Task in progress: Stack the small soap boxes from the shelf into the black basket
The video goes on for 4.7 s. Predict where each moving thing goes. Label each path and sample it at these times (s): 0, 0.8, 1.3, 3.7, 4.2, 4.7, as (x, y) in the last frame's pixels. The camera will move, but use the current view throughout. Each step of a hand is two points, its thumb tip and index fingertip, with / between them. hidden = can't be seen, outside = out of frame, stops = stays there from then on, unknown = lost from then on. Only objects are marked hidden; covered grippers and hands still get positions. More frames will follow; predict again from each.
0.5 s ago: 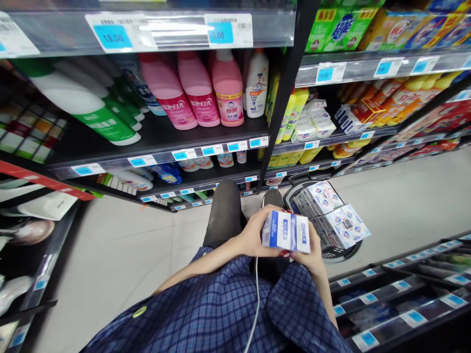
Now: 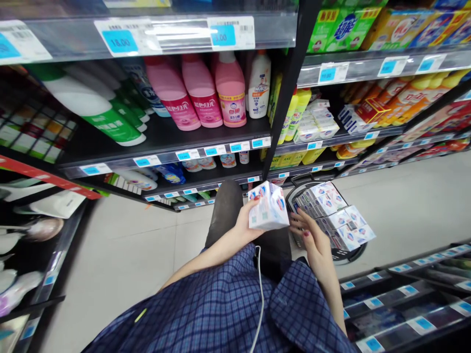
white and blue soap box: (275, 206) (270, 203) (301, 215) (332, 188) stops
white and blue soap box: (261, 206) (254, 205) (271, 216) (222, 209) (223, 209) (259, 200)
left hand: (263, 199)/(271, 199) (257, 201)/(260, 198) (277, 227)/(276, 208) (216, 199)/(227, 201) (215, 198)/(231, 203) (258, 193)/(266, 200)
right hand: (304, 229)/(297, 209) (291, 225)/(288, 214) (300, 224)/(302, 209) (329, 196)/(336, 190) (332, 197)/(340, 189) (330, 196)/(334, 186)

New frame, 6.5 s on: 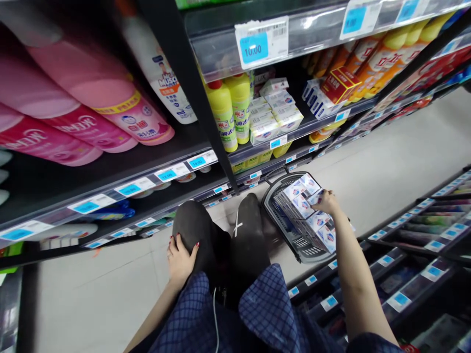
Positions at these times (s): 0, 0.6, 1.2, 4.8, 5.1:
white and blue soap box: hidden hidden hidden (324, 104) (358, 108)
white and blue soap box: hidden hidden hidden (317, 110) (342, 113)
right hand: (311, 206)/(321, 192) (316, 187)/(320, 183) (308, 194)/(309, 177) (313, 103)/(339, 90) (336, 118)/(369, 91)

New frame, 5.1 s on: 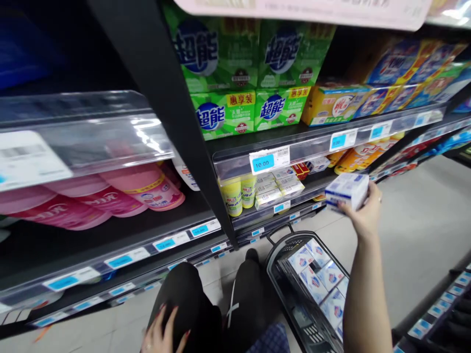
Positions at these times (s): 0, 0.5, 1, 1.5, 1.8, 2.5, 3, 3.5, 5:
white and blue soap box: (353, 191) outside outside outside hidden outside outside outside (370, 311)
white and blue soap box: (339, 193) outside outside outside hidden outside outside outside outside
right hand: (334, 199)/(359, 178) outside outside unknown

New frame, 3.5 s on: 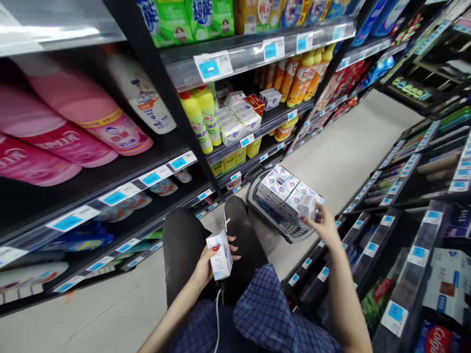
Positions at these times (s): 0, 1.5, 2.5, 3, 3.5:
white and blue soap box: (309, 208) (316, 195) stops
white and blue soap box: (219, 255) (207, 240) stops
left hand: (221, 245)/(229, 239) (208, 231)/(214, 228) stops
right hand: (302, 217)/(307, 204) (318, 203)/(320, 192) (319, 204)/(320, 194) (318, 204)/(320, 193) (323, 199)/(314, 198)

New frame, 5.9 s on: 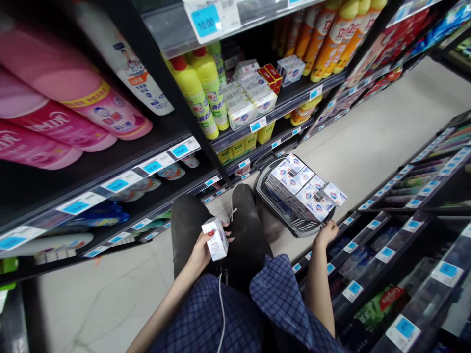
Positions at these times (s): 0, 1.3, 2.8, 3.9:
white and blue soap box: (215, 239) (258, 244) (327, 206) (326, 206)
left hand: (215, 232)/(221, 223) (262, 276)/(255, 222) (198, 231)/(181, 221) unknown
right hand: (331, 219)/(327, 216) (248, 260)/(253, 222) (318, 205)/(336, 215) (320, 204)/(333, 214)

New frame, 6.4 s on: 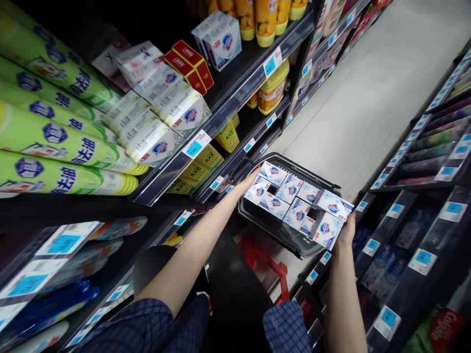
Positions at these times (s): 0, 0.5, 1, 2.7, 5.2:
white and blue soap box: (327, 229) (327, 231) (330, 228) (333, 247) (180, 282)
white and blue soap box: (300, 216) (300, 216) (300, 216) (300, 216) (317, 337)
right hand: (352, 212)/(335, 204) (343, 222)/(338, 213) (317, 225)/(344, 230) (286, 239)/(289, 219) outside

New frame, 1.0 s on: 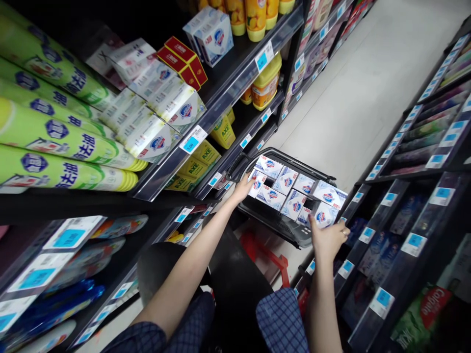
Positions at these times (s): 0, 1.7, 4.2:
white and blue soap box: (325, 216) (325, 229) (183, 275)
white and blue soap box: (294, 205) (294, 205) (313, 311)
left hand: (254, 179)/(253, 173) (203, 258)/(201, 242) (153, 328)/(176, 301)
right hand: (313, 214)/(339, 218) (282, 226)/(284, 207) outside

